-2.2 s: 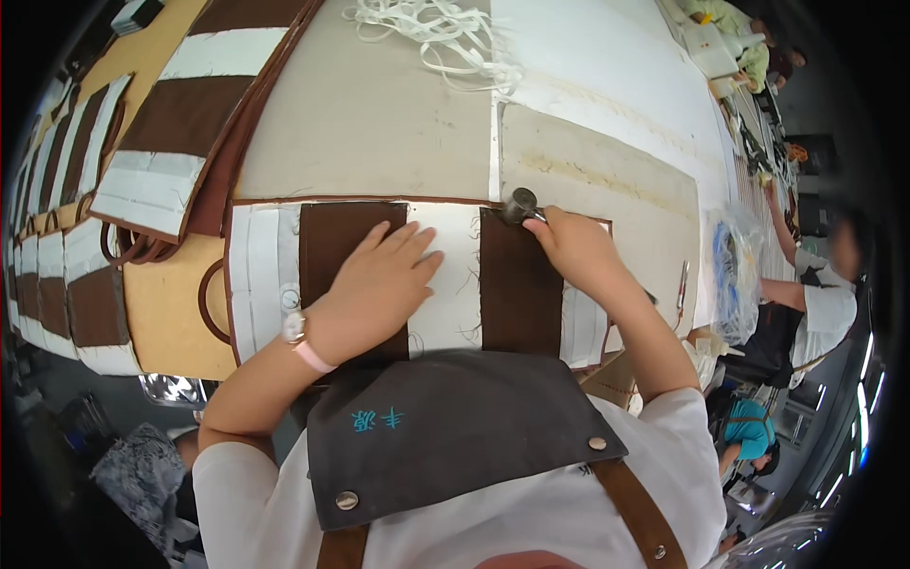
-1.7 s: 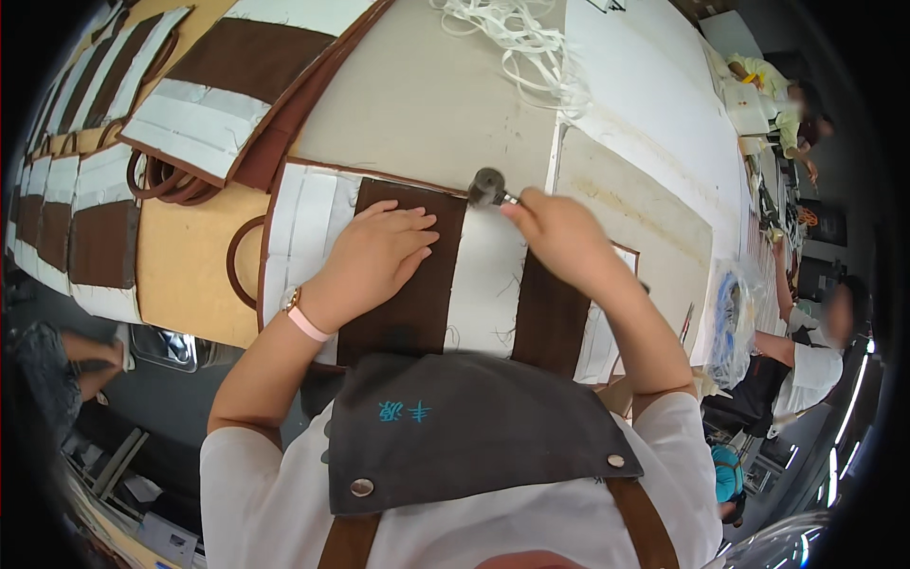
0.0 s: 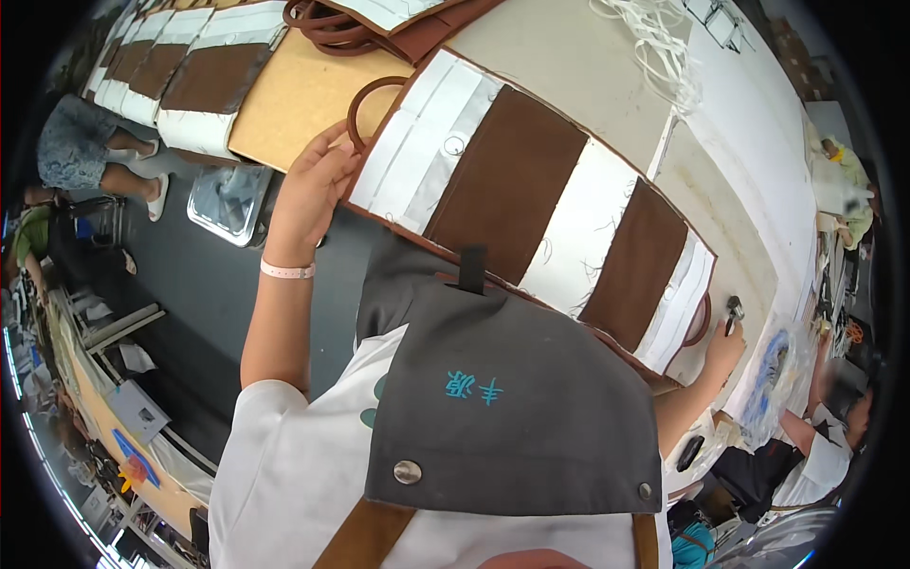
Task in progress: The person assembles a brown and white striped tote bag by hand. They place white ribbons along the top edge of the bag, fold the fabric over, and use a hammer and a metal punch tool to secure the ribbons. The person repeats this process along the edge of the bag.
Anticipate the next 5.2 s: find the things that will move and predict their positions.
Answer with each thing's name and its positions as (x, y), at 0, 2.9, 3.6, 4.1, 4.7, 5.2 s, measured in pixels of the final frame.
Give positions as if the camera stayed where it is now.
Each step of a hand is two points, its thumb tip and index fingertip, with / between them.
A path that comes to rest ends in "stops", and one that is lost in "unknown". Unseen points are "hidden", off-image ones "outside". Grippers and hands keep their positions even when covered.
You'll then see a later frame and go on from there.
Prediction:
metal hammer with black handle: (731, 319) (759, 348) stops
brown and white striped bag panel: (576, 228) (589, 230) (589, 230) (591, 228) (664, 153) (568, 222)

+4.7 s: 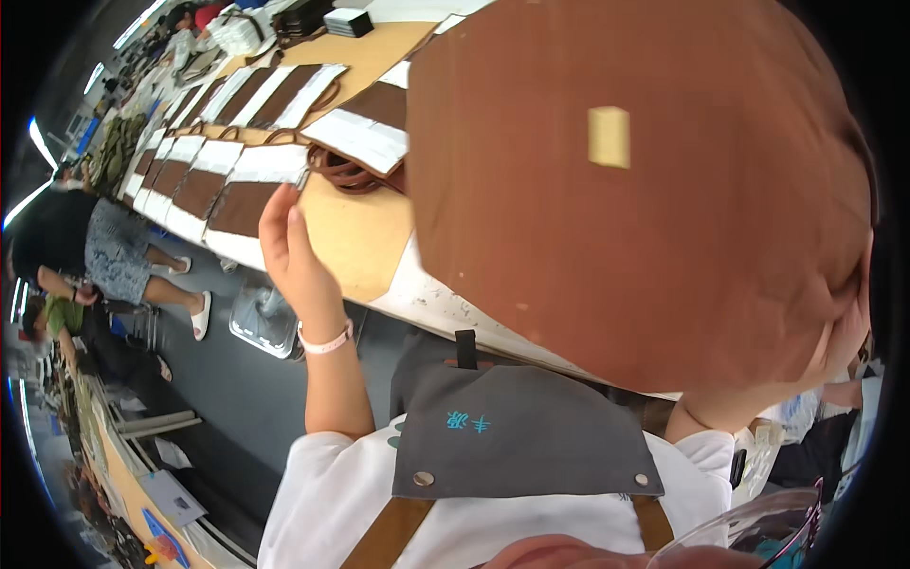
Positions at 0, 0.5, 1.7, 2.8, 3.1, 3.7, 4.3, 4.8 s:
brown and white striped bag panel: (597, 213) (563, 300) (541, 203) (428, 93) stops
brown and white striped bag panel: (250, 208) (250, 208) (250, 208) (232, 198) (188, 220) (561, 283) (570, 300) (582, 300)
left hand: (290, 207)/(284, 184) (409, 243)/(403, 215) (316, 188)/(313, 166) (240, 211)/(243, 204) (109, 189)/(118, 168) (581, 344)/(620, 310) (449, 281)/(474, 250) (533, 245)/(537, 215)
right hand: (830, 286)/(833, 221) (713, 350)/(718, 338) (745, 195)/(739, 178) (669, 289)/(654, 220) (612, 339)/(588, 304) (689, 316)/(681, 297) (719, 322)/(727, 310) (605, 151)/(603, 142)

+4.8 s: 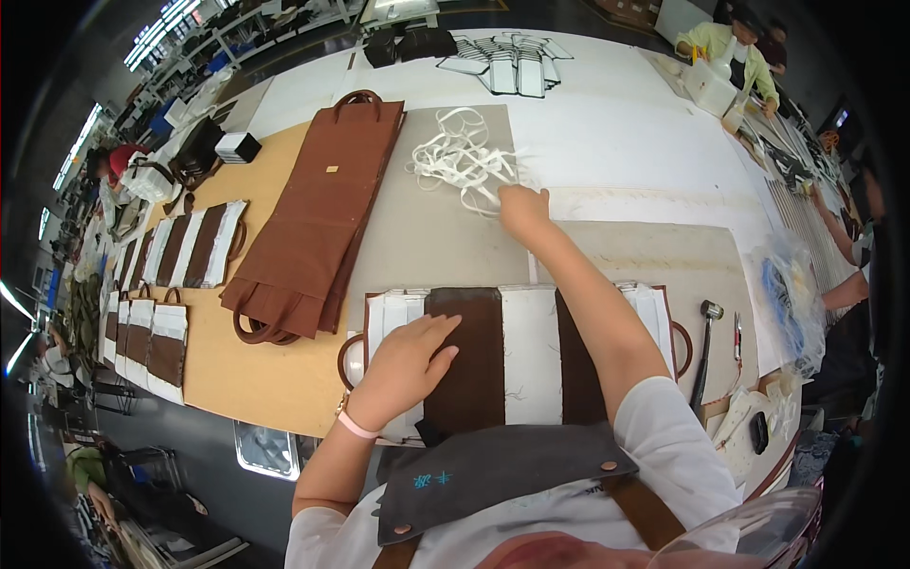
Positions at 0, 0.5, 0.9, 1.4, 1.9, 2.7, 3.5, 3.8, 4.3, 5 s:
tangled bunch of white ribbons: (462, 161) (503, 282) (511, 309) (534, 356) (542, 370) (523, 354) (547, 429) (542, 433) (560, 380) (474, 331)
left hand: (451, 348)/(447, 313) (465, 249)/(485, 240) (465, 275)/(497, 253) (519, 343)/(528, 282) (540, 360)/(536, 308) (502, 332)/(500, 281) (533, 489)/(524, 308) (534, 491)/(529, 313) (456, 421)/(473, 386) (320, 292)/(332, 274)
right hand: (505, 199)/(502, 189) (541, 383)/(530, 377) (590, 335)/(594, 307) (562, 343)/(561, 314) (564, 372)/(563, 358) (556, 378)/(552, 346) (622, 384)/(633, 354) (574, 386)/(561, 343) (730, 295)/(723, 276) (774, 344)/(774, 344)

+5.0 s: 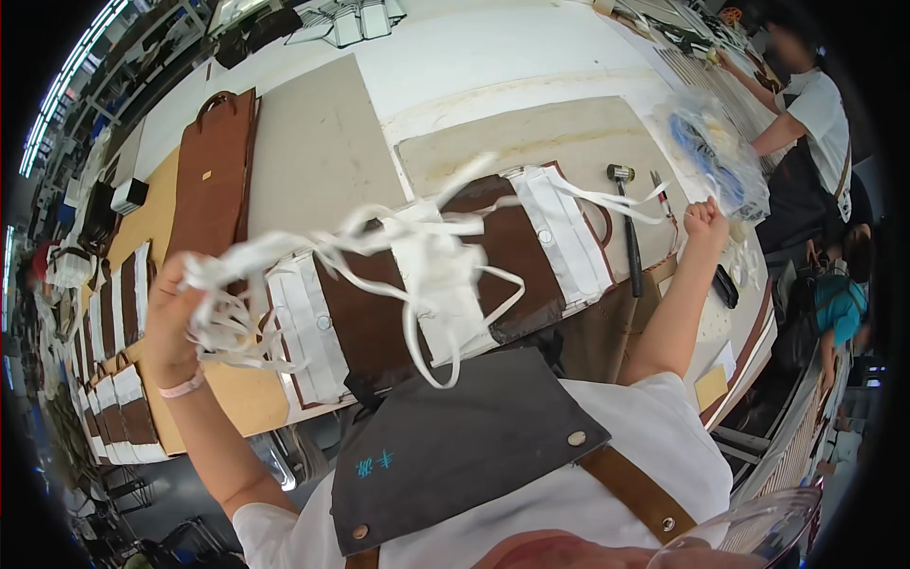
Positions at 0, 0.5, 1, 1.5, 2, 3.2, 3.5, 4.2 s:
tangled bunch of white ribbons: (348, 263) (254, 106) (306, 145) (350, 129) stops
single white ribbon strip: (640, 211) (671, 170) (777, 255) (529, 157) (464, 216) (654, 248) (590, 250) (418, 291)
single white ribbon strip: hidden hidden hidden (501, 146) (460, 204) (185, 275) (298, 200) (290, 200)
left hand: (200, 280)/(207, 262) (188, 100)/(194, 97) (265, 98)/(264, 98) (522, 226)/(537, 181) (421, 242)/(431, 244) (85, 259)/(87, 248) (247, 113)/(252, 105) (392, 286)/(393, 278)
right hand: (707, 196)/(707, 195) (751, 224)/(751, 218) (787, 252)/(785, 242) (583, 175)/(552, 136) (483, 230)/(481, 199) (720, 178)/(707, 170) (706, 178)/(692, 168) (442, 291)/(439, 298)

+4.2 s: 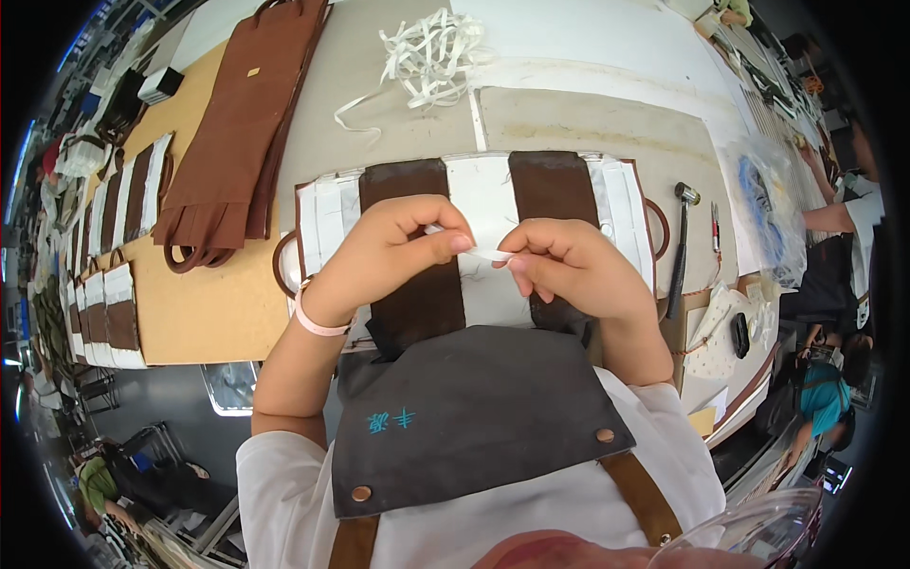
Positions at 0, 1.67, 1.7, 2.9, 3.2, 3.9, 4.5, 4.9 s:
single white ribbon strip: (488, 255) (400, 206) (395, 205) (362, 185) stops
left hand: (463, 241)/(463, 232) (343, 234)/(341, 215) (345, 234)/(342, 211) (338, 204)/(338, 190) (335, 190)/(331, 191) (339, 191)/(330, 195) (338, 192)/(329, 196) (327, 201)/(322, 187)
right hand: (513, 262)/(506, 268) (410, 210)/(411, 214) (407, 207)/(406, 212) (372, 182)/(387, 184) stops

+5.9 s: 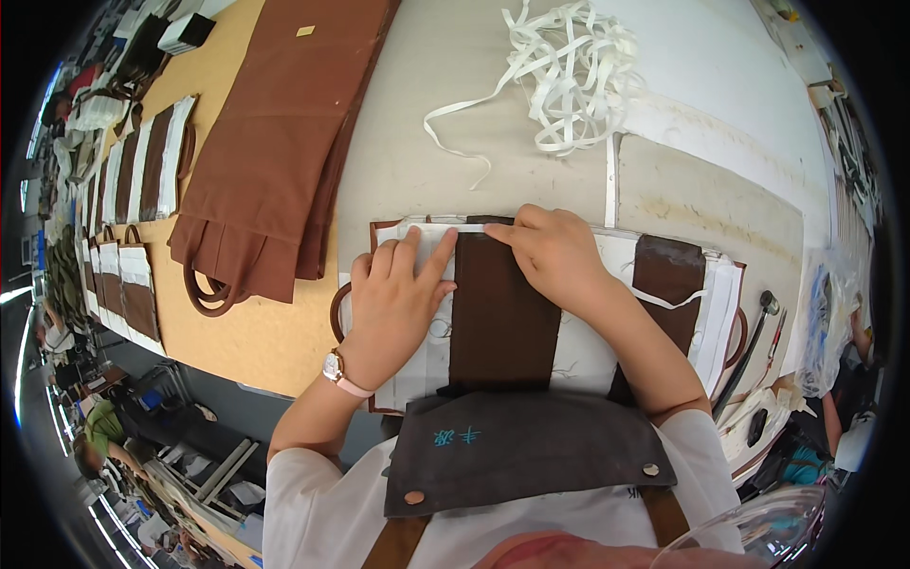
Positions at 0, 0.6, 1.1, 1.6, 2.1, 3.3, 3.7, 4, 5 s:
single white ribbon strip: (478, 228) (497, 231) (526, 232) (529, 231) (568, 236) (605, 242) (606, 240) (572, 239) (632, 245)
left hand: (445, 284)/(451, 232) (481, 294)/(457, 231) (478, 289)/(464, 229) (505, 292)/(494, 225) (508, 295)/(486, 224) (567, 303)/(571, 236) (566, 298)/(575, 236) (614, 302)/(641, 250) (617, 291)/(639, 243)
right hand: (521, 244)/(492, 231) (542, 247)/(514, 232) (578, 249)/(549, 234) (571, 253)/(548, 235) (622, 257)/(600, 242) (658, 247)/(669, 261) (654, 246)/(663, 260) (653, 246)/(663, 259) (690, 254)/(697, 265)

